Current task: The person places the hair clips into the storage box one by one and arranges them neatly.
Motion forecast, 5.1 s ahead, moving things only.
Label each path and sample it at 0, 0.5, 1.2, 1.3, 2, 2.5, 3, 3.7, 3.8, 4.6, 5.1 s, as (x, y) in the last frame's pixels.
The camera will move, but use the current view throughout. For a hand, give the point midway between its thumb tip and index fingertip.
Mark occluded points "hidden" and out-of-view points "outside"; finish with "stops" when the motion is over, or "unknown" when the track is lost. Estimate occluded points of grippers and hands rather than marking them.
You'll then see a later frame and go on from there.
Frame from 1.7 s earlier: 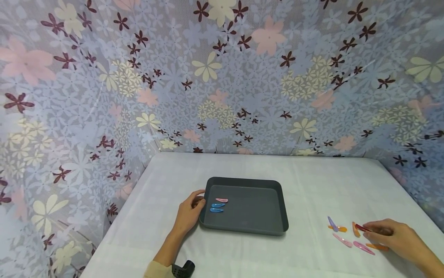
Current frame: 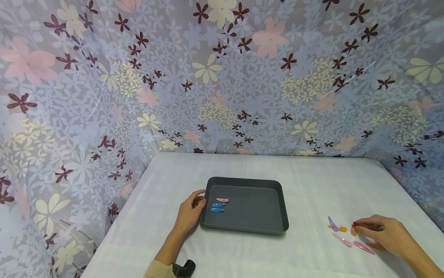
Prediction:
red hair clip: (357, 225) (356, 223) (350, 219) (348, 219) (340, 217) (334, 214) (330, 214) (324, 211) (323, 211) (314, 209) (308, 206)
right hand: (358, 224) (357, 223) (351, 218) (349, 218) (340, 216) (335, 214) (330, 213) (323, 211) (323, 211) (314, 209) (309, 207)

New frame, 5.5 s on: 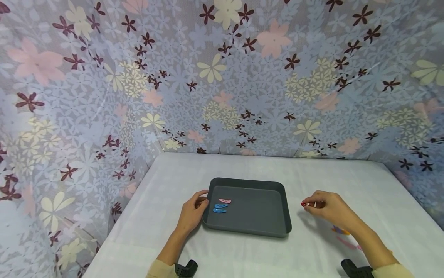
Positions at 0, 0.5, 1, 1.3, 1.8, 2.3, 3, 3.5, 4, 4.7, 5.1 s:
red hair clip: (307, 205) (302, 203) (295, 201) (290, 201) (285, 201) (278, 200) (271, 202) (261, 203) (249, 208) (239, 211) (235, 213)
right hand: (307, 205) (303, 204) (296, 202) (292, 201) (286, 202) (280, 202) (274, 204) (264, 205) (253, 209) (244, 213) (240, 214)

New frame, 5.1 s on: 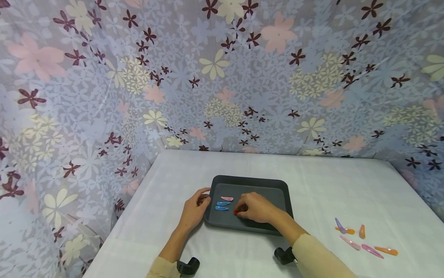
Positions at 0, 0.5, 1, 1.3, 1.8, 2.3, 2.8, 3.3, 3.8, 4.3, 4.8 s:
right hand: (243, 213) (242, 212) (245, 213) (251, 211) (260, 209) (268, 206) (279, 205) (286, 206) (295, 205) (303, 208) (309, 210)

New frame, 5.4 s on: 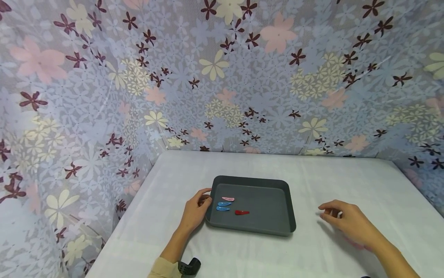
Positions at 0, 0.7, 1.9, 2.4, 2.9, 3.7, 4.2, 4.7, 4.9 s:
right hand: (322, 211) (337, 215) (344, 222) (344, 223) stops

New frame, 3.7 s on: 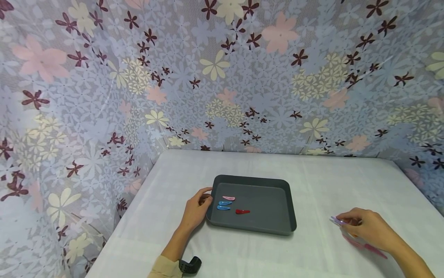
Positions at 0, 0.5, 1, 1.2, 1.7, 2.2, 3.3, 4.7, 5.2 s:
purple hair clip: (337, 220) (337, 221) (336, 222) (336, 222) (332, 220) (329, 216) (322, 209) (300, 203) (289, 202)
right hand: (341, 222) (342, 222) (341, 224) (340, 223) (338, 222) (334, 217) (326, 209) (304, 202) (295, 203)

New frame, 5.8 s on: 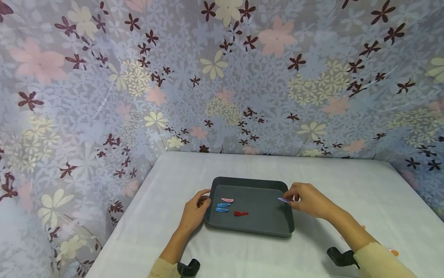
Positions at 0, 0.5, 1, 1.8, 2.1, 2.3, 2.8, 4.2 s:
purple hair clip: (284, 200) (277, 201) (272, 203) (264, 204) (261, 205) (257, 203) (250, 203) (242, 204)
right hand: (290, 201) (284, 201) (279, 203) (271, 204) (268, 204) (265, 203) (258, 202) (248, 205)

